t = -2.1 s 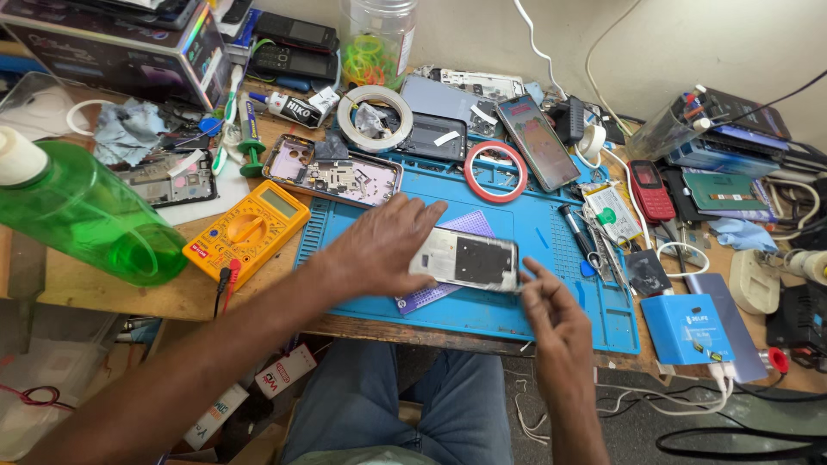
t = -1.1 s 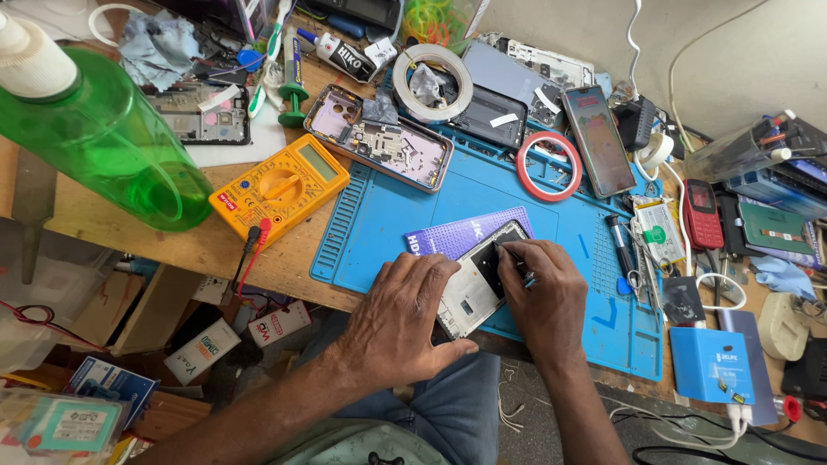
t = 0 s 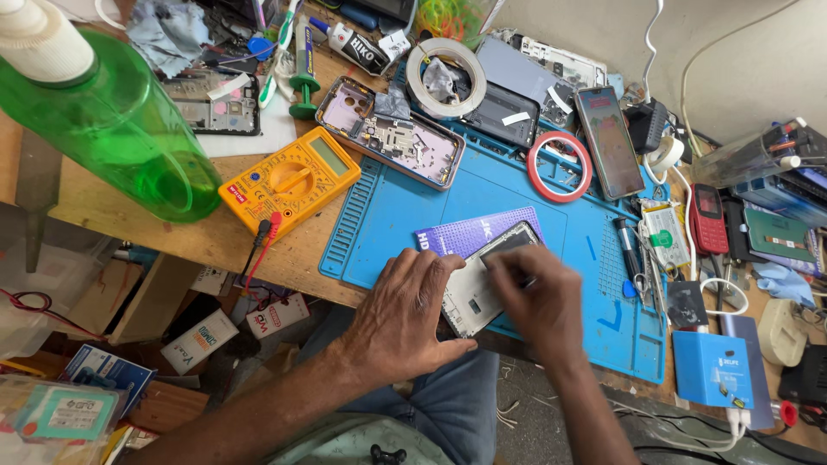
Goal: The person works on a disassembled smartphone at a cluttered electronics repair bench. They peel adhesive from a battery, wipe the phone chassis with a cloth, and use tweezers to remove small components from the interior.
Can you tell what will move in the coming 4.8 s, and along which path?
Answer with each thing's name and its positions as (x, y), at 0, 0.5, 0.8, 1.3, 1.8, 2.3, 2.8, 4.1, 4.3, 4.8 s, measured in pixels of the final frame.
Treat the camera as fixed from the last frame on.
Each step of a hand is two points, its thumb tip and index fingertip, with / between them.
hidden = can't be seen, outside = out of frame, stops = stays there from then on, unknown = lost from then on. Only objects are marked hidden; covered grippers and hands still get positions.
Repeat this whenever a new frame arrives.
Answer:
small metal scalpel blade: hidden hidden hidden (481, 260) (477, 257) hidden hidden (524, 237) (509, 244) (510, 232)
right hand: (490, 263)/(494, 257) (486, 266)/(491, 264) (483, 267)/(491, 264) (490, 273)/(487, 255) (479, 268)/(479, 259) (474, 271)/(479, 265) (472, 271)/(476, 263) (528, 250)/(529, 233) (516, 255)/(517, 238) (507, 252)/(513, 241)

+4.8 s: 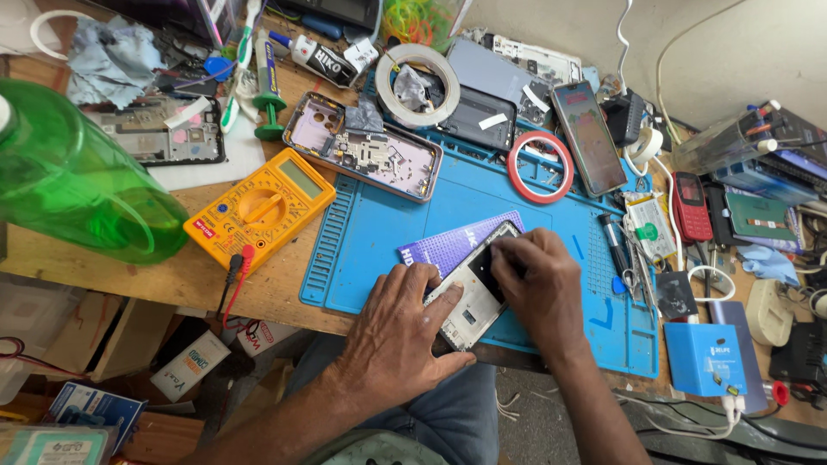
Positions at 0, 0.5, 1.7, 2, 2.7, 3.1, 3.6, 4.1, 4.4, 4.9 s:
small metal scalpel blade: (491, 243) hidden hidden (506, 230) (506, 237) (507, 237) (510, 229) (510, 230) (509, 226) hidden
left hand: (468, 367)/(456, 287) (468, 366)/(455, 287) (466, 364)/(456, 286) (468, 363)/(455, 289) (468, 365)/(453, 288) (467, 366)/(453, 288) (468, 365)/(453, 289) (468, 365)/(453, 289) (467, 367)/(453, 289) (465, 366)/(450, 264)
right hand: (490, 264)/(495, 252) (499, 249)/(501, 237) (498, 247)/(504, 235) (508, 244)/(512, 237) (510, 242)/(514, 233) (511, 242)/(515, 234) (512, 242)/(517, 231) (510, 242)/(515, 234) (510, 240)/(516, 233) (500, 256)/(505, 247)

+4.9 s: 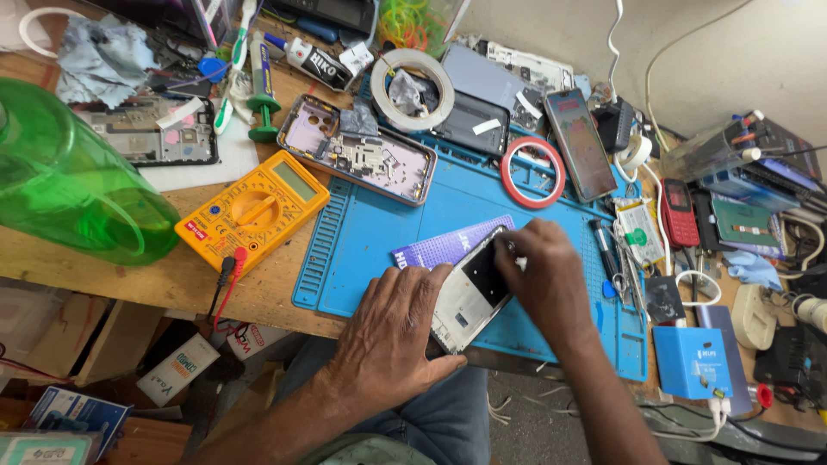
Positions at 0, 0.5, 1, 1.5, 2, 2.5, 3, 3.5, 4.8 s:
silver and black phone chassis: (472, 289) (473, 285) (475, 282) (479, 277) (480, 283) (475, 271) (471, 280) stops
flat purple screen package: (448, 251) (448, 251) (448, 251) (448, 251) (448, 251) (455, 244) (430, 243) stops
small crumpled grey cloth: (407, 92) (407, 92) (407, 92) (407, 92) (407, 92) (407, 92) (407, 92) (407, 92) (409, 67)
left hand: (459, 368)/(444, 265) (458, 364)/(444, 261) (458, 359)/(438, 242) (456, 350)/(425, 223) (438, 333)/(442, 216) (422, 316)/(407, 210) (380, 275)/(374, 207) (407, 289)/(401, 230) (393, 42)/(396, 43)
right hand: (494, 256)/(499, 247) (483, 264)/(487, 256) (456, 297)/(455, 282) (459, 305)/(451, 287) (647, 284)/(648, 268) (700, 263)/(697, 251) outside (763, 246)/(773, 251) (548, 280)/(557, 256)

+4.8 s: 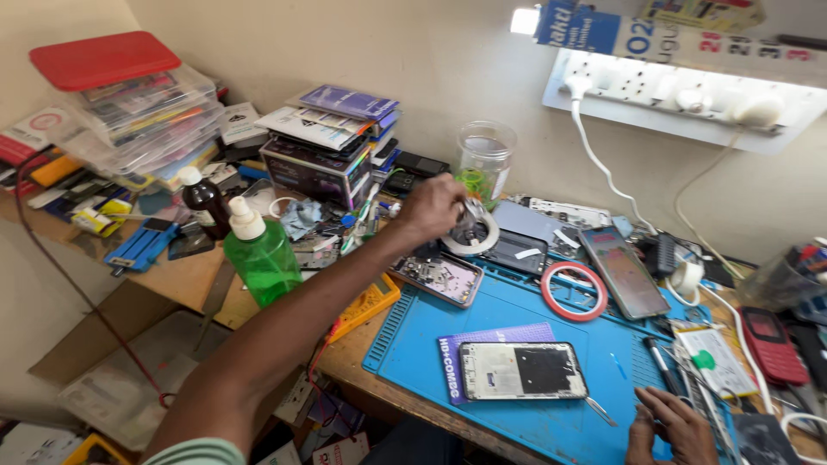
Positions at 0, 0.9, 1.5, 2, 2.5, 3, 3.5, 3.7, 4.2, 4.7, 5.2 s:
silver and black phone chassis: (522, 371) (525, 365) (511, 324) (502, 321) (479, 333) (471, 320) (469, 331) (467, 322) (467, 319) (468, 323) (473, 332)
flat purple screen package: (494, 349) (513, 341) (529, 349) stops
small crumpled grey cloth: (470, 217) (573, 338) (514, 325) (525, 341) (511, 347) hidden hidden hidden hidden hidden hidden
left hand: (461, 206)/(463, 206) (483, 397)/(474, 319) (487, 392)/(460, 285) (483, 315)/(474, 278) (444, 277)/(482, 262) (441, 291)/(503, 281) (425, 274)/(472, 255) (436, 284)/(485, 271) (424, 270)/(467, 253) (432, 276)/(471, 259) (428, 273)/(484, 270)
right hand: (638, 407)/(643, 380) (574, 346)/(572, 340) (527, 340)/(515, 326) (508, 361)/(525, 323) (500, 368)/(517, 330) (443, 341)/(480, 281) (436, 401)/(492, 337) (430, 377)/(477, 311) (430, 431)/(475, 361) (437, 375)/(490, 326) (520, 417)/(515, 377)

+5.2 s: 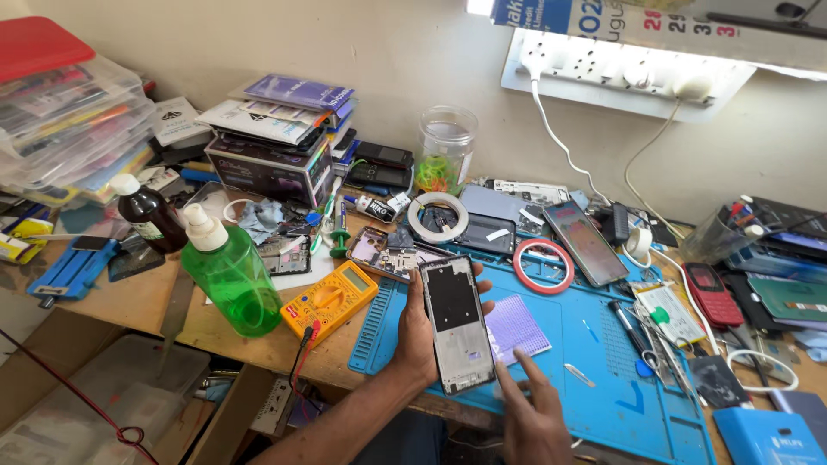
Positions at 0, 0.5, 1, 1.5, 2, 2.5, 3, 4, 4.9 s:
silver and black phone chassis: (457, 324) (458, 327) (458, 359) (456, 356) (458, 361) (458, 355) (458, 351) (489, 336) (502, 335)
small crumpled grey cloth: hidden (557, 375) (534, 332) (539, 332) (477, 302) (510, 296) (451, 354) (592, 295) (592, 295)
left hand: (409, 272)/(464, 262) (416, 273)/(469, 277) (423, 296)/(474, 305) (420, 295)/(474, 303) (424, 304)/(473, 311) (424, 298)/(475, 305) (423, 301)/(468, 310) (417, 293)/(435, 268) (457, 373)/(454, 293)
right hand: (509, 398)/(501, 361) (568, 375)/(563, 351) (530, 331)/(535, 316) (535, 326)/(538, 309) (477, 293)/(469, 278) (505, 293)/(501, 280) (466, 352)/(449, 332) (502, 395)/(518, 315) (538, 388)/(522, 310)

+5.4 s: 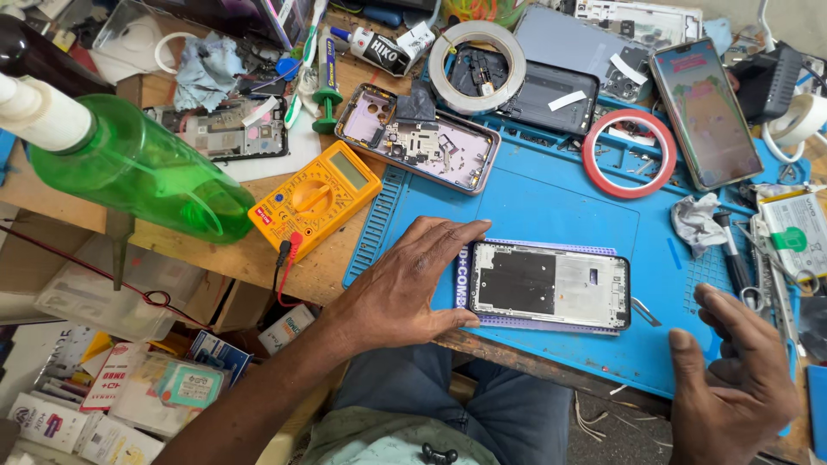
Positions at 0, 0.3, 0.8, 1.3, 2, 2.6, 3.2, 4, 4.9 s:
light blue microfiber cloth: hidden hidden hidden outside hidden hidden outside (571, 448) (555, 273)
left hand: (474, 329)/(484, 219) (474, 328)/(484, 224) (470, 332)/(485, 226) (452, 309)/(470, 222) (459, 230)/(474, 200) (452, 235)/(475, 209) (502, 306)/(523, 275) (538, 417)/(552, 403) (478, 323)/(473, 209)
right hand: (672, 329)/(714, 302) (680, 328)/(713, 306) (687, 326)/(719, 303) outside outside outside outside (586, 453)/(599, 443) (500, 314)/(521, 262)

